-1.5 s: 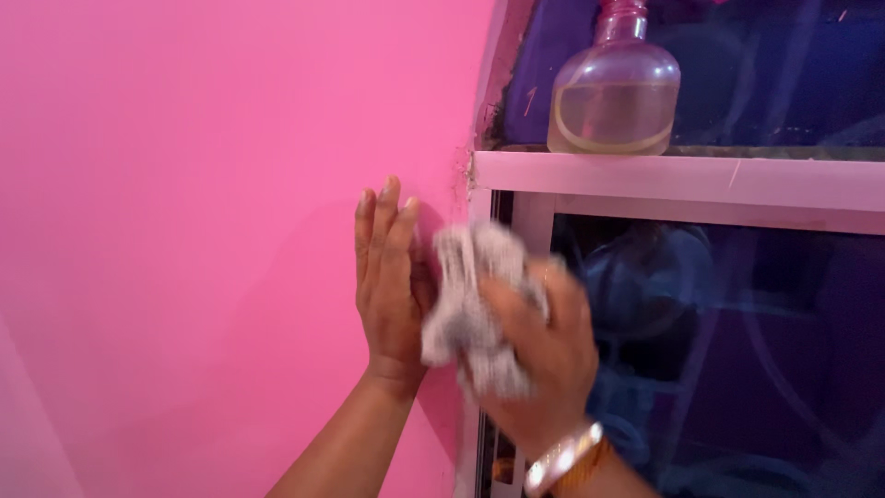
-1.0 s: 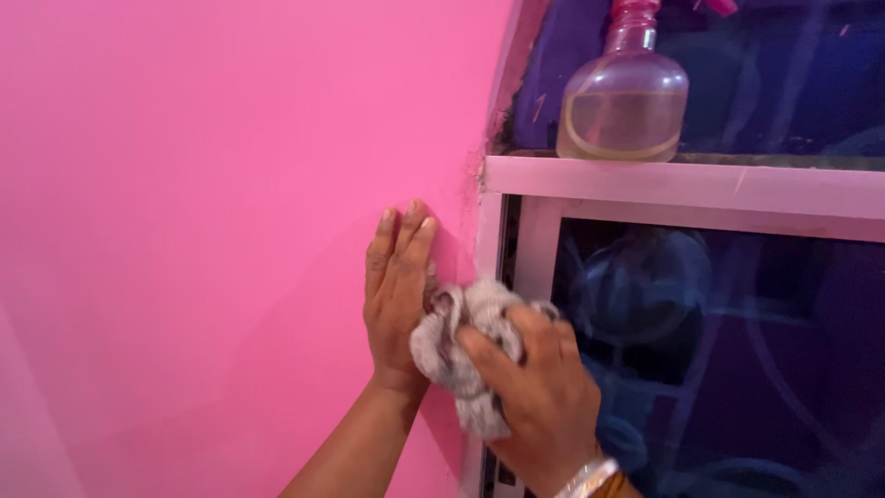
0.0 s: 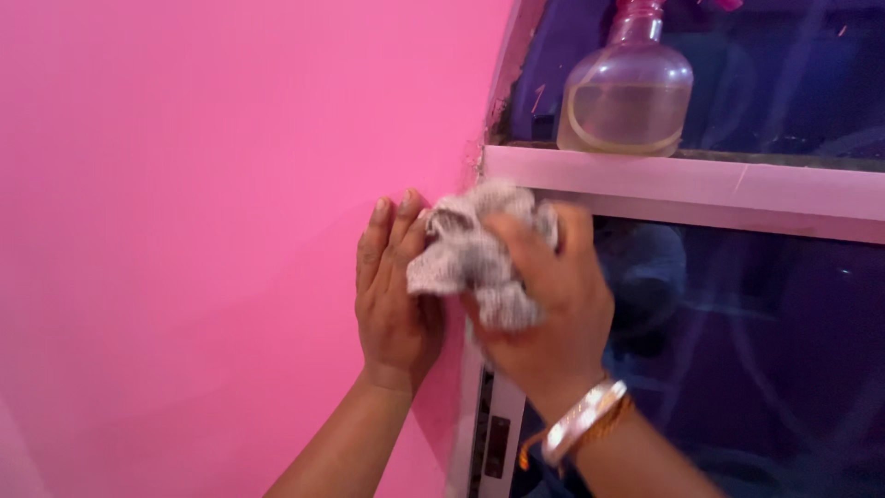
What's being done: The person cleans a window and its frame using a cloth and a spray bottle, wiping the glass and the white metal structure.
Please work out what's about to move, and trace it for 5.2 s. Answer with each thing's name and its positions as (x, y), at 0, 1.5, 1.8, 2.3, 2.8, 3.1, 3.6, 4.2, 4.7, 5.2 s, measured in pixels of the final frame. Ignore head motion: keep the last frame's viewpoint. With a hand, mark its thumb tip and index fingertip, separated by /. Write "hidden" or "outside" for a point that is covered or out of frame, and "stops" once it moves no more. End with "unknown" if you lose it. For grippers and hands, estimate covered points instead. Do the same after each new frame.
grey-white knitted cloth: (477, 253) (483, 349) (469, 477) (490, 347) (488, 405) (480, 478) (492, 413) (509, 383) (495, 478) outside
left hand: (436, 258)/(425, 216) (431, 259)/(435, 224) (450, 279)/(445, 232) (449, 275)/(446, 237) (446, 273)/(454, 241) (469, 295)/(477, 248) (467, 292)/(479, 246) (472, 288)/(481, 245) (463, 297)/(478, 254) (468, 296)/(474, 253)
right hand: (465, 293)/(489, 228) (469, 377)/(491, 317) (478, 476)/(473, 447) (477, 372)/(507, 307) (476, 442)/(500, 369) (471, 491)/(489, 438) (474, 424)/(494, 380) (482, 399)/(511, 357) (470, 485)/(497, 434) outside/(493, 489)

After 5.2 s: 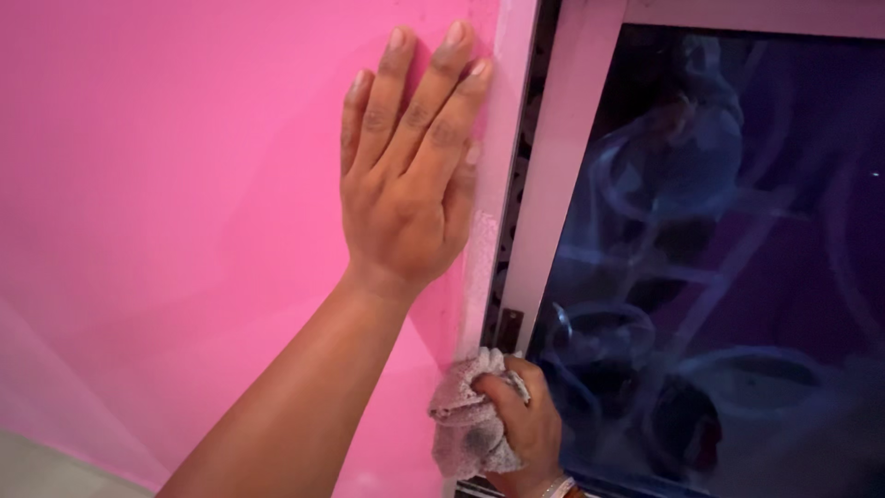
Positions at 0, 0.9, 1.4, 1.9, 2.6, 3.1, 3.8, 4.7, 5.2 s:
grey-white knitted cloth: (472, 416) (483, 409) (468, 458) (480, 413) (467, 479) outside outside (775, 249) (840, 175)
dark glass sliding window panel: (726, 256) (726, 256) (726, 256) (726, 256) (726, 256) (726, 256) (726, 256) (726, 256) outside
left hand: (464, 136)/(478, 63) (452, 146)/(467, 81) (454, 153)/(462, 129) unknown
right hand: (458, 417)/(479, 376) (463, 405)/(503, 367) (447, 441)/(482, 401) (458, 416)/(495, 373) (452, 488)/(473, 449) outside/(472, 460) outside/(478, 481) (717, 305)/(810, 202) (789, 248)/(875, 107)

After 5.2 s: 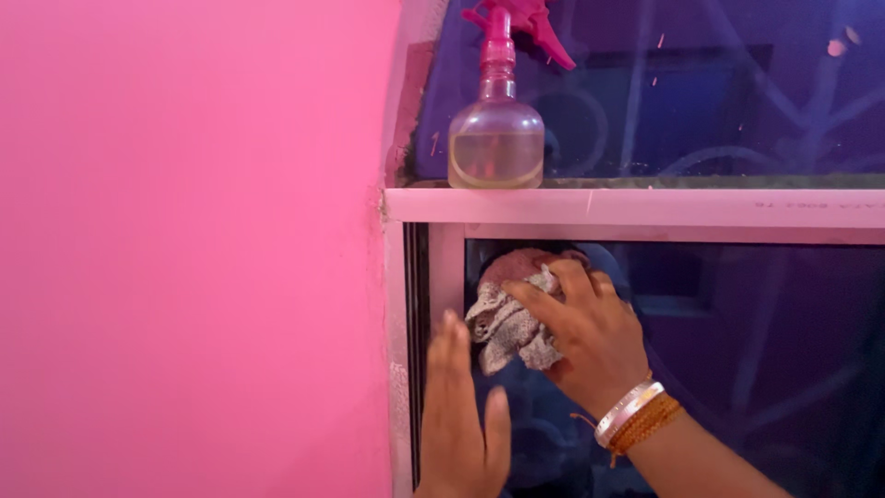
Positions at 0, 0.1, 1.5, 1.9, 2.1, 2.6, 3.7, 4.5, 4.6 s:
grey-white knitted cloth: (520, 310) (514, 314) (567, 286) (576, 278) (573, 287) (579, 286) (583, 287) (585, 295) (584, 296)
clear spray bottle with pink trigger: (496, 113) (496, 113) (496, 113) (496, 113) (496, 113) (474, 81) (449, 69) (460, 72) (460, 73)
dark glass sliding window panel: (664, 394) (664, 401) (707, 411) (695, 370) (711, 402) stops
left hand: (495, 396)/(462, 338) (485, 355)/(442, 303) (502, 310)/(486, 273) (531, 265)/(483, 228) (541, 124)/(405, 55) (496, 28)/outside (493, 10)/outside (504, 3)/outside (504, 7)/outside
right hand: (523, 346)/(511, 284) (527, 345)/(510, 288) (572, 302)/(579, 242) (571, 310)/(584, 241) (569, 313)/(586, 242) (578, 312)/(589, 245) (590, 311)/(590, 252) (588, 318)/(592, 262) (588, 319)/(592, 262)

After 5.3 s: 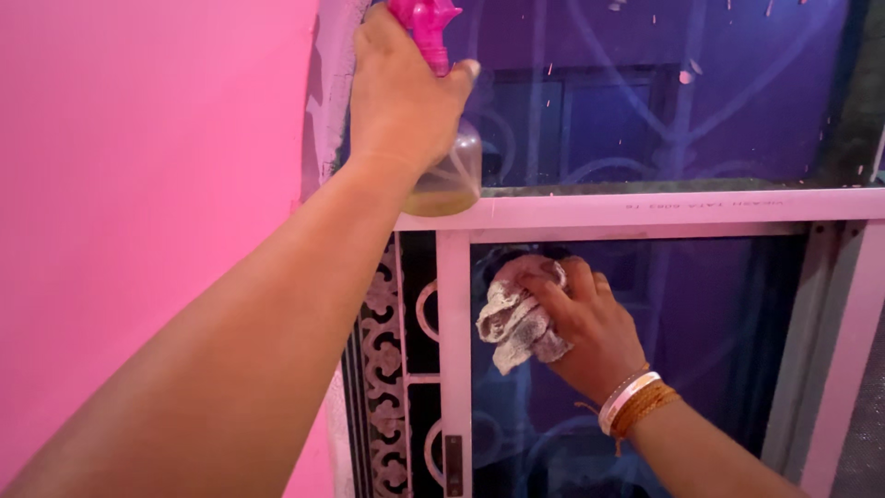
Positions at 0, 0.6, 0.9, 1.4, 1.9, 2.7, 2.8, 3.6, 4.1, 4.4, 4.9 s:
grey-white knitted cloth: (524, 314) (564, 332) (585, 355) (576, 341) (630, 355) (589, 397) (589, 393) (595, 391) (595, 387) (585, 329) (461, 305)
clear spray bottle with pink trigger: (440, 125) (475, 429) (532, 421) (675, 415) (616, 433) (470, 399) (485, 390) (380, 110) (396, 111) (400, 167) (400, 167)
left hand: (464, 59)/(386, 2) (487, 390)/(474, 349) (553, 370)/(539, 336) (726, 376)/(704, 340) (639, 390)/(622, 356) (488, 356)/(469, 332) (506, 344)/(484, 308) (421, 78)/(361, 29) (405, 75)/(355, 8) (392, 120)/(348, 64) (399, 196)/(370, 146)
right hand: (532, 330)/(530, 283) (572, 354)/(570, 298) (588, 376)/(586, 325) (637, 364)/(619, 341) (616, 388)/(612, 355) (593, 420)/(590, 360) (596, 419)/(592, 361) (605, 412)/(597, 354) (595, 405)/(598, 351) (570, 363)/(597, 296) (464, 330)/(465, 275)

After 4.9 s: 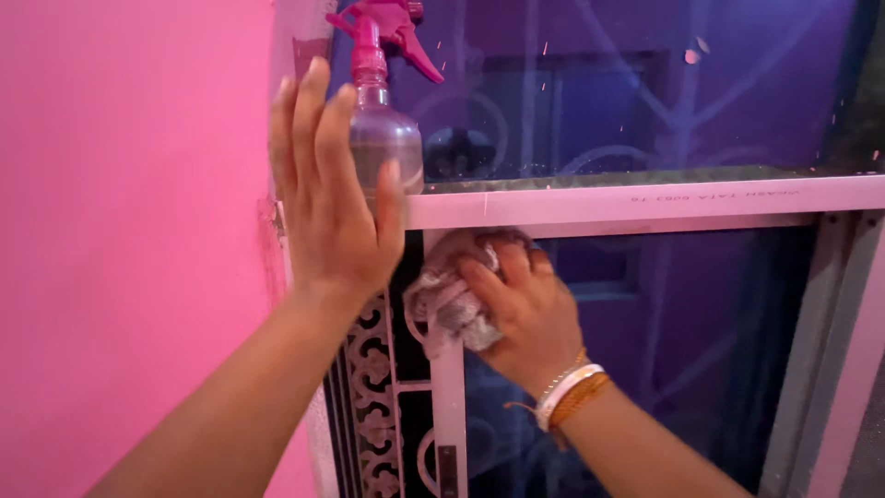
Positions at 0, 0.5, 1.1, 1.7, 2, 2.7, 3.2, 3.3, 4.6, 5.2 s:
grey-white knitted cloth: (460, 290) (491, 291) (538, 291) (541, 295) (461, 314) (480, 320) (586, 304) (562, 310) (484, 366) (540, 326)
dark glass sliding window panel: (622, 390) (639, 399) (633, 402) (633, 403) (625, 400) (626, 405) (612, 399) (611, 400) (613, 413) (611, 410)
left hand: (389, 170)/(353, 112) (467, 319)/(452, 276) (468, 314)/(442, 287) (457, 311)/(441, 302) (464, 331)/(445, 307) (453, 323)/(428, 305) (435, 307)/(420, 296) (434, 309)/(419, 297) (440, 312)/(428, 302) (438, 313)/(425, 309)
right hand: (464, 316)/(464, 258) (494, 307)/(513, 250) (525, 303)/(553, 246) (519, 308)/(555, 252) (472, 320)/(472, 281) (488, 322)/(493, 284) (563, 324)/(599, 272) (541, 331)/(570, 282) (488, 367)/(481, 334) (525, 332)/(548, 295)

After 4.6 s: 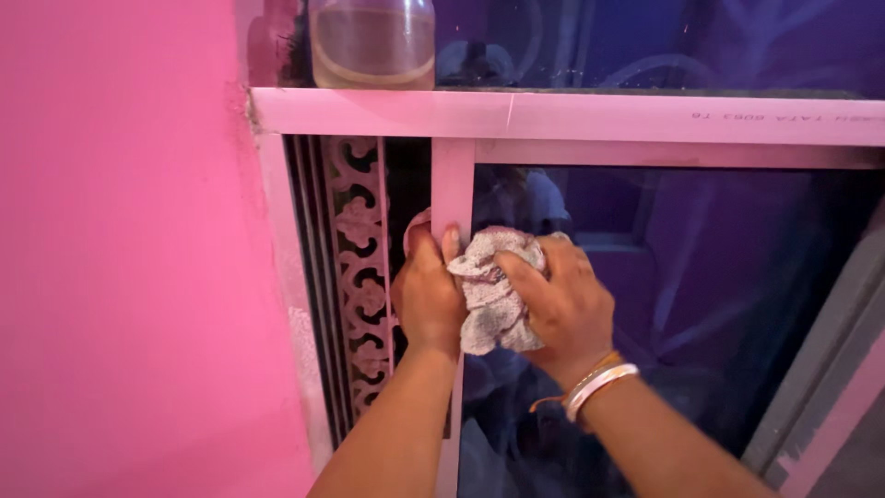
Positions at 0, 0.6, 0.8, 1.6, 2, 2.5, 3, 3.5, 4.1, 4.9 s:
grey-white knitted cloth: (496, 290) (562, 249) (483, 290) (499, 300) (623, 268) (509, 338) (622, 267) (533, 348) (604, 290) (608, 283)
left hand: (448, 230)/(434, 220) (445, 232)/(429, 228) (447, 234)/(432, 229) (445, 234)/(431, 231) (440, 236)/(424, 224) (444, 237)/(427, 236) (443, 232)/(427, 235) (442, 238)/(425, 242) (441, 234)/(423, 232) (442, 233)/(422, 230)
right hand: (500, 291)/(496, 255) (543, 256)/(576, 213) (485, 292)/(487, 255) (499, 299)/(512, 262) (593, 270)/(625, 231) (510, 338)/(514, 305) (588, 273)/(634, 230) (547, 338)/(540, 306) (589, 290)/(627, 249) (593, 285)/(629, 242)

